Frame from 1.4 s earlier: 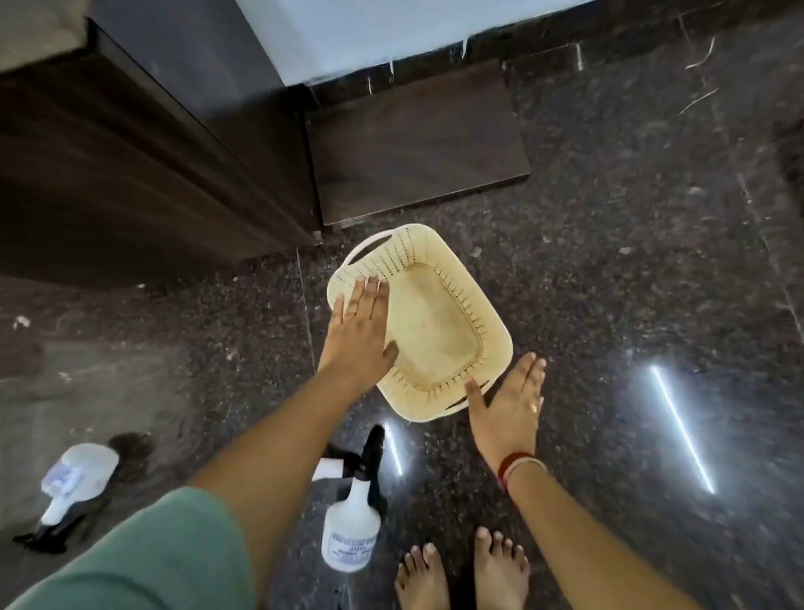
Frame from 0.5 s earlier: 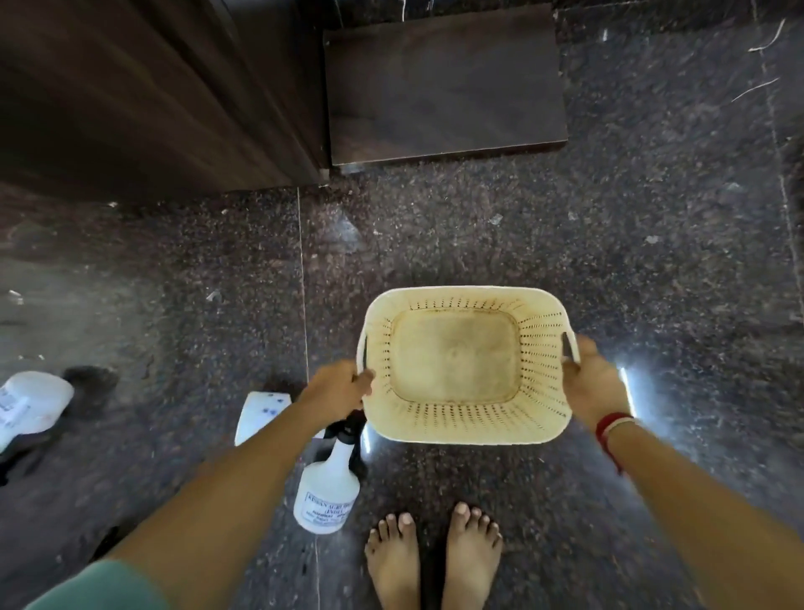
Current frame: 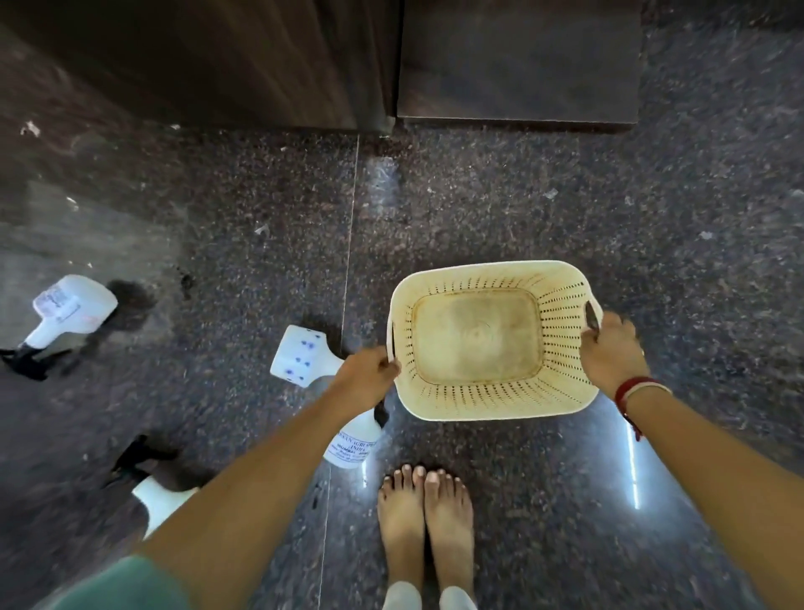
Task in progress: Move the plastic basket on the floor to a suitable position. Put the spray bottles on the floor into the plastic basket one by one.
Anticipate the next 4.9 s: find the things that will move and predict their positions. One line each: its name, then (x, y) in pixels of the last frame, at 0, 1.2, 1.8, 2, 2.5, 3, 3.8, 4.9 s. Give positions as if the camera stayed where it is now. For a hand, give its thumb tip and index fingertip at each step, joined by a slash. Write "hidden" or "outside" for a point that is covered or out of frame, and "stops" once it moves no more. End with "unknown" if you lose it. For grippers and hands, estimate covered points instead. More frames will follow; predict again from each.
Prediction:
cream plastic basket: (490, 340) (471, 343) (486, 344) (457, 320) (445, 306) stops
white spray bottle with blue dots: (308, 357) (308, 357) (308, 357) (308, 357) (308, 357) (234, 423) (415, 305) (382, 333)
left hand: (397, 359)/(395, 367) (303, 389)/(307, 359) (391, 351)/(379, 306) (354, 317)/(350, 290) (302, 337)/(294, 299) (255, 414)/(244, 394) (406, 310)/(409, 271) (309, 395)/(296, 388)
right hand: (588, 334)/(600, 325) (381, 390)/(392, 338) (570, 328)/(589, 347) (547, 309)/(557, 316) (501, 308)/(550, 288) (361, 387)/(374, 347) (398, 278)/(408, 245) (394, 332)/(366, 339)

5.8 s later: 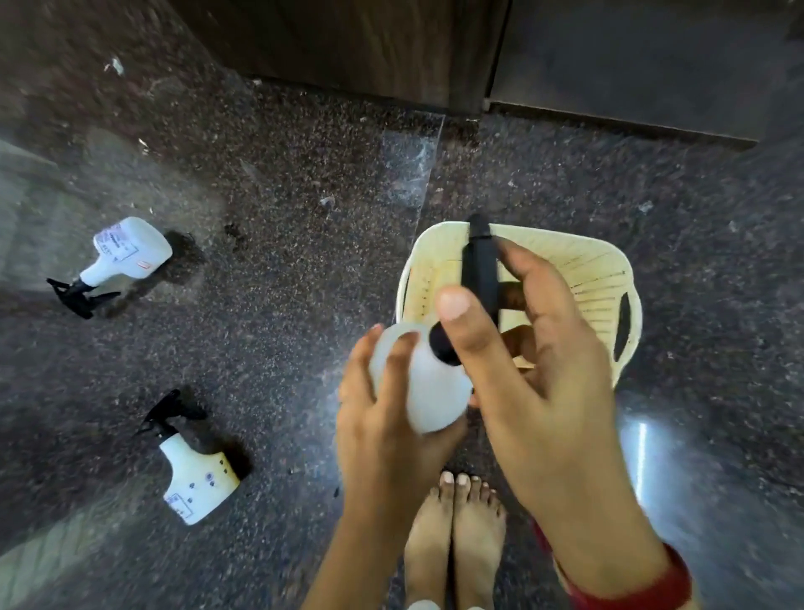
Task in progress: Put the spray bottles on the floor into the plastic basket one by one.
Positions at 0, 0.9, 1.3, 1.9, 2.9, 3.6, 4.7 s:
white spray bottle with blue dots: hidden (468, 329) (463, 330) (446, 330) (446, 330) (446, 330) (466, 321)
white spray bottle with printed label: (425, 371) (543, 352) (528, 347) (515, 349) stops
yellow-stained dotted spray bottle: (196, 478) (196, 478) (196, 478) (196, 478) (204, 465) (254, 341) (610, 248)
left hand: (462, 389)/(405, 323) (473, 319)/(458, 311) (473, 323)/(455, 321) (462, 400)/(406, 351) (231, 460)/(191, 475) (293, 355)/(255, 318) (490, 325)/(445, 263)
right hand: (435, 306)/(458, 246) (563, 346)/(584, 344) (535, 339)/(551, 342) (513, 372)/(564, 364) (239, 437)/(242, 399) (206, 340)/(289, 242) (687, 212)/(705, 204)

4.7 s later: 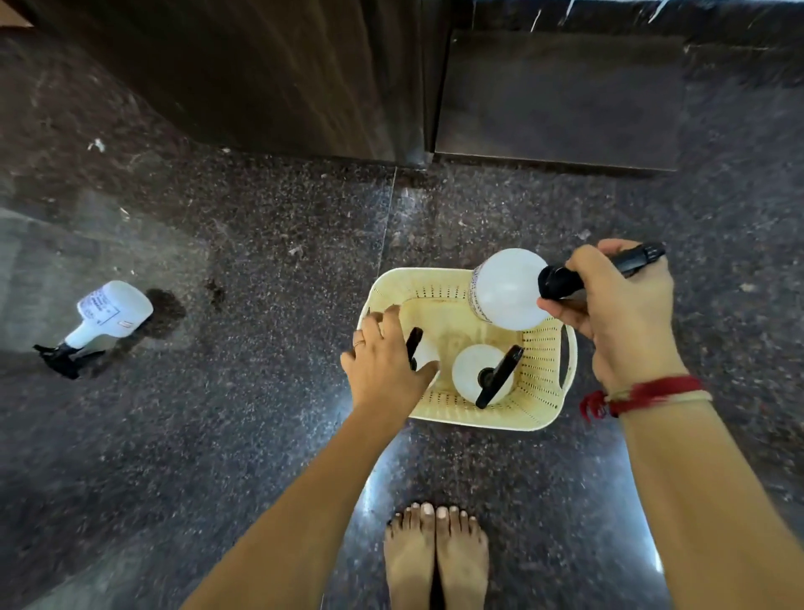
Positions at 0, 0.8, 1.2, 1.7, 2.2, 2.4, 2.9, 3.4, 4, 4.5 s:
white spray bottle with blue dots: (421, 356) (415, 363) (417, 364) (417, 366) (409, 365) stops
yellow-stained dotted spray bottle: (518, 288) (444, 309) (427, 313) (434, 316) stops
white spray bottle with red sticker: (108, 313) (108, 313) (108, 313) (108, 313) (108, 313) (108, 313) (108, 313) (108, 313) (112, 324) (166, 369)
left hand: (439, 358)/(394, 305) (412, 370)/(403, 369) (422, 377)/(414, 375) (431, 382)/(409, 372) (416, 370)/(399, 382) (431, 392)/(390, 388) (210, 404)/(192, 384) (121, 395)/(83, 380) (112, 390)/(73, 372) (150, 386)/(176, 394)
right hand: (571, 256)/(591, 246) (446, 287)/(462, 267) (425, 290)/(439, 273) (420, 293)/(461, 266) (421, 301)/(448, 283) (421, 288)/(472, 267) (201, 372)/(214, 330) (124, 341)/(116, 306) (125, 344)/(88, 318) (161, 398)/(169, 353)

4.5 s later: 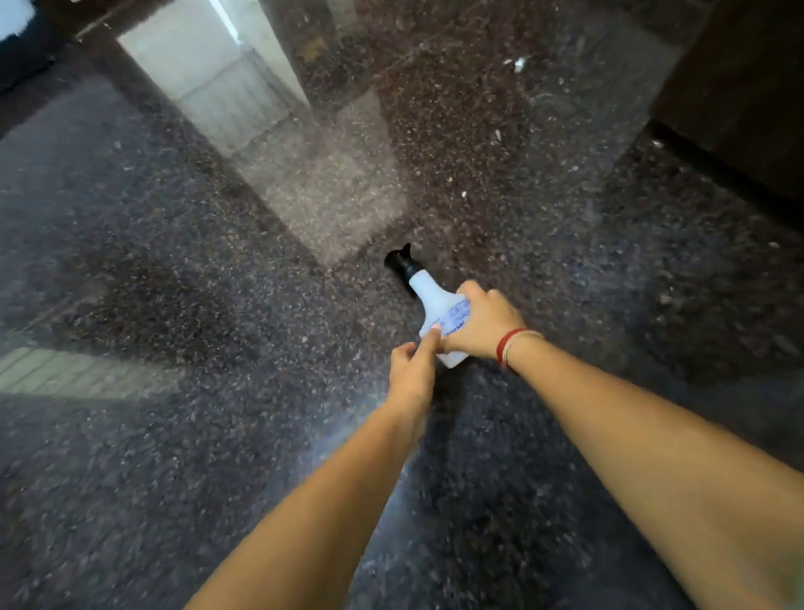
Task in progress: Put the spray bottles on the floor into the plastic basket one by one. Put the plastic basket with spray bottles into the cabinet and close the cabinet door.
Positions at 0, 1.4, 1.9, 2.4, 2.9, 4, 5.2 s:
white spray bottle with red sticker: (443, 314) hidden hidden outside outside outside outside

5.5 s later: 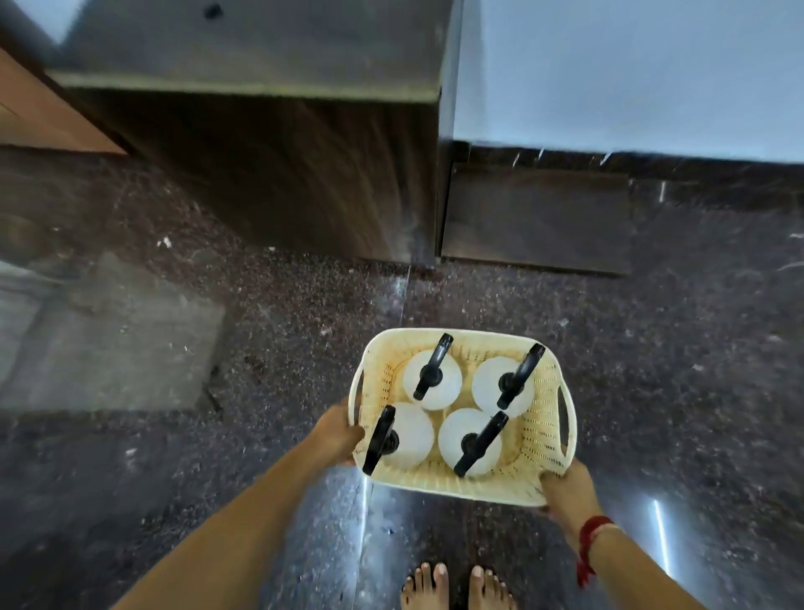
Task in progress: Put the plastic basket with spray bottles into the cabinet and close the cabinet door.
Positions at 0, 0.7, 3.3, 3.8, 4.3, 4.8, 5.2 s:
cream plastic basket: (461, 415) (473, 354) hidden (287, 264) (291, 255) (291, 212) (314, 199)
white spray bottle with blue dots: (400, 436) (378, 375) hidden (232, 289) (242, 288) (265, 248) (291, 230)
white spray bottle with printed label: (470, 441) (477, 395) hidden (294, 305) (302, 299) (311, 251) (331, 234)
yellow-stained dotted spray bottle: (432, 380) (431, 307) hidden (269, 244) (275, 241) (286, 209) (311, 196)
white spray bottle with red sticker: (504, 385) (530, 326) hidden (326, 258) (331, 248) (328, 208) (346, 198)
dark wooden cabinet door: (283, 174) (283, 174) hidden (115, 309) (79, 301) (90, 204) (90, 204)
left hand: (359, 430)/(373, 418) (327, 359)/(350, 320) unknown
right hand: (543, 480)/(536, 459) (574, 462)/(557, 411) unknown

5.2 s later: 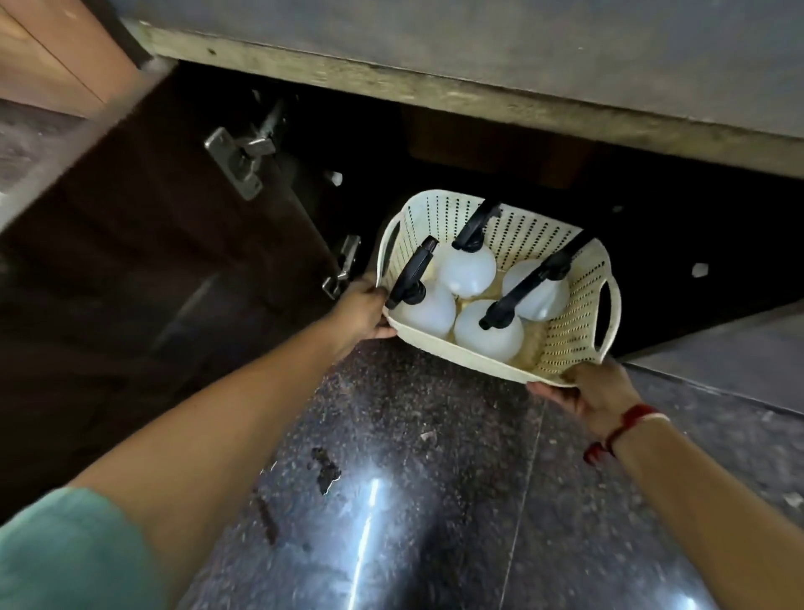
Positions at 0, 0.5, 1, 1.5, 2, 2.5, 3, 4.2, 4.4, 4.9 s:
cream plastic basket: (496, 287) (504, 238) (506, 211) (505, 210) (485, 216) stops
white spray bottle with blue dots: (423, 304) (431, 254) (440, 225) (440, 222) stops
white spray bottle with printed label: (490, 328) (497, 272) (503, 238) stops
yellow-stained dotted spray bottle: (466, 264) (475, 217) (480, 188) (478, 188) (469, 189) stops
white spray bottle with red sticker: (536, 287) (547, 239) (552, 207) stops
dark wooden cabinet door: (144, 277) (144, 277) (144, 277) (144, 277) (144, 277) (144, 277) (144, 277) (155, 403) (185, 462) (367, 445)
left hand: (381, 291)/(394, 276) (392, 239)/(404, 234) (404, 205)/(414, 206) (402, 201)/(404, 206) (371, 261)/(335, 204) (333, 327)/(325, 273) outside outside outside/(67, 486) (332, 491)/(343, 478)
right hand: (557, 376)/(548, 356) (561, 308)/(552, 302) (565, 262)/(553, 269) (577, 242)/(590, 255) (451, 279)/(481, 220) (377, 318)/(387, 268) outside outside outside/(20, 287) (230, 412)/(202, 277)

